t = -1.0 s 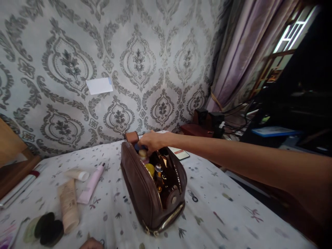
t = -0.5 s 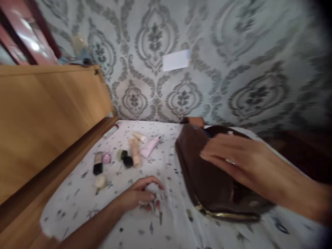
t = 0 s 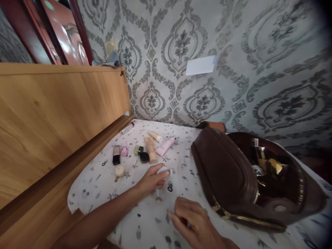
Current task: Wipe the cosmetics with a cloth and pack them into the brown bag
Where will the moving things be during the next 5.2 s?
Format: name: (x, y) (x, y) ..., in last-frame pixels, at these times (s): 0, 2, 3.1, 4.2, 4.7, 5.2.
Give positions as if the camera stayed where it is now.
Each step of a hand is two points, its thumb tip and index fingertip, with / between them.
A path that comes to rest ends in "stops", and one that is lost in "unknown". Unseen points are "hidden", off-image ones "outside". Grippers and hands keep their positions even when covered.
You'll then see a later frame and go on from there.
white cloth: hidden (135, 177) (158, 182) (166, 190) (168, 191) (167, 188)
foundation bottle with black cap: (117, 154) (142, 185) (172, 196) (177, 192) (174, 197) (173, 200)
right hand: (171, 208)/(186, 228) (192, 197)/(175, 178) (173, 207)/(171, 192) (174, 200)/(176, 194) (174, 205)/(174, 194) (176, 208)/(175, 196)

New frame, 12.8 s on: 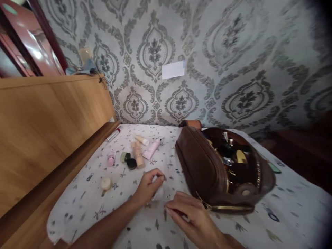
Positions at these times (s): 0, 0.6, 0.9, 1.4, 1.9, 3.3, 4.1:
white cloth: (155, 185) (155, 191) (155, 193) (154, 199) (159, 195) (155, 198) hidden
green jar with dark green lid: (126, 158) (124, 155) (122, 153) (167, 195) (166, 199) (165, 203) (168, 205)
left hand: (164, 175)/(164, 181) (122, 164)/(131, 155) (124, 160)/(126, 151) (165, 192)/(166, 186) (161, 180)/(170, 179) (163, 182)/(164, 188) unknown
right hand: (167, 206)/(165, 215) (148, 205)/(152, 215) (152, 204)/(152, 208) (161, 205)/(161, 185) (159, 209)/(161, 187) (164, 207)/(162, 189) (162, 215)/(162, 191)

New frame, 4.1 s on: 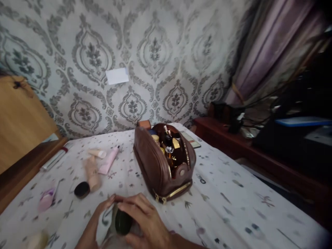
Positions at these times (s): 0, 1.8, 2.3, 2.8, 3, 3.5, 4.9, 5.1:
white cloth: hidden hidden hidden (120, 222) (108, 218) (67, 193) (118, 219) (106, 211)
green jar with dark green lid: (122, 221) (168, 156) (168, 157) (168, 158) hidden hidden hidden hidden
amber jar with black lid: (82, 190) (82, 190) (82, 190) (82, 190) (82, 190) (83, 187) (129, 209) (123, 199)
right hand: (116, 240)/(114, 207) (171, 161)/(161, 151) (166, 158)/(156, 150) unknown

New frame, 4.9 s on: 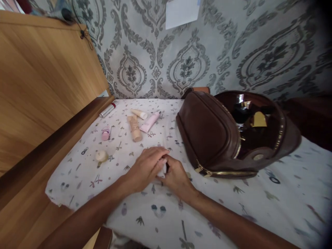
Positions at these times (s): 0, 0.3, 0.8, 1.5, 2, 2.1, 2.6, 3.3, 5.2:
white cloth: (162, 168) (154, 158) (148, 161) (146, 160) (146, 159) (148, 159) (153, 161) (151, 164) (142, 152)
amber jar with black lid: (167, 166) (162, 157) (158, 157) (156, 159) (159, 154) (159, 155) (162, 155) (159, 152) (228, 110)
left hand: (164, 157)/(170, 152) (151, 143)/(159, 140) (155, 141)/(162, 146) (151, 139)/(155, 149) (151, 138)/(153, 149) (154, 140)/(154, 152) (154, 143)/(154, 154) (159, 146)/(156, 148) (148, 140)/(145, 143)
right hand: (149, 169)/(152, 161) (153, 162)/(155, 148) (153, 163)/(156, 145) (155, 164)/(155, 152) (156, 160)/(160, 149) (155, 160)/(160, 151) (165, 149)/(159, 156) (158, 157)/(160, 145) (236, 115)/(227, 110)

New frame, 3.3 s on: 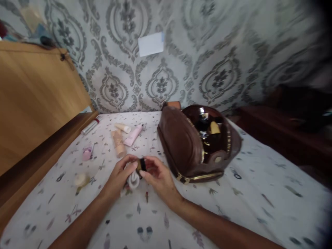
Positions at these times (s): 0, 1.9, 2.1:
white cloth: (133, 180) (125, 167) (127, 167)
amber jar with black lid: (141, 165) (193, 122) (192, 125)
left hand: (139, 160)/(138, 162) (130, 154)/(129, 157) (133, 155)/(131, 161)
right hand: (140, 171)/(142, 158) (198, 126)/(191, 122) (198, 129)/(188, 124)

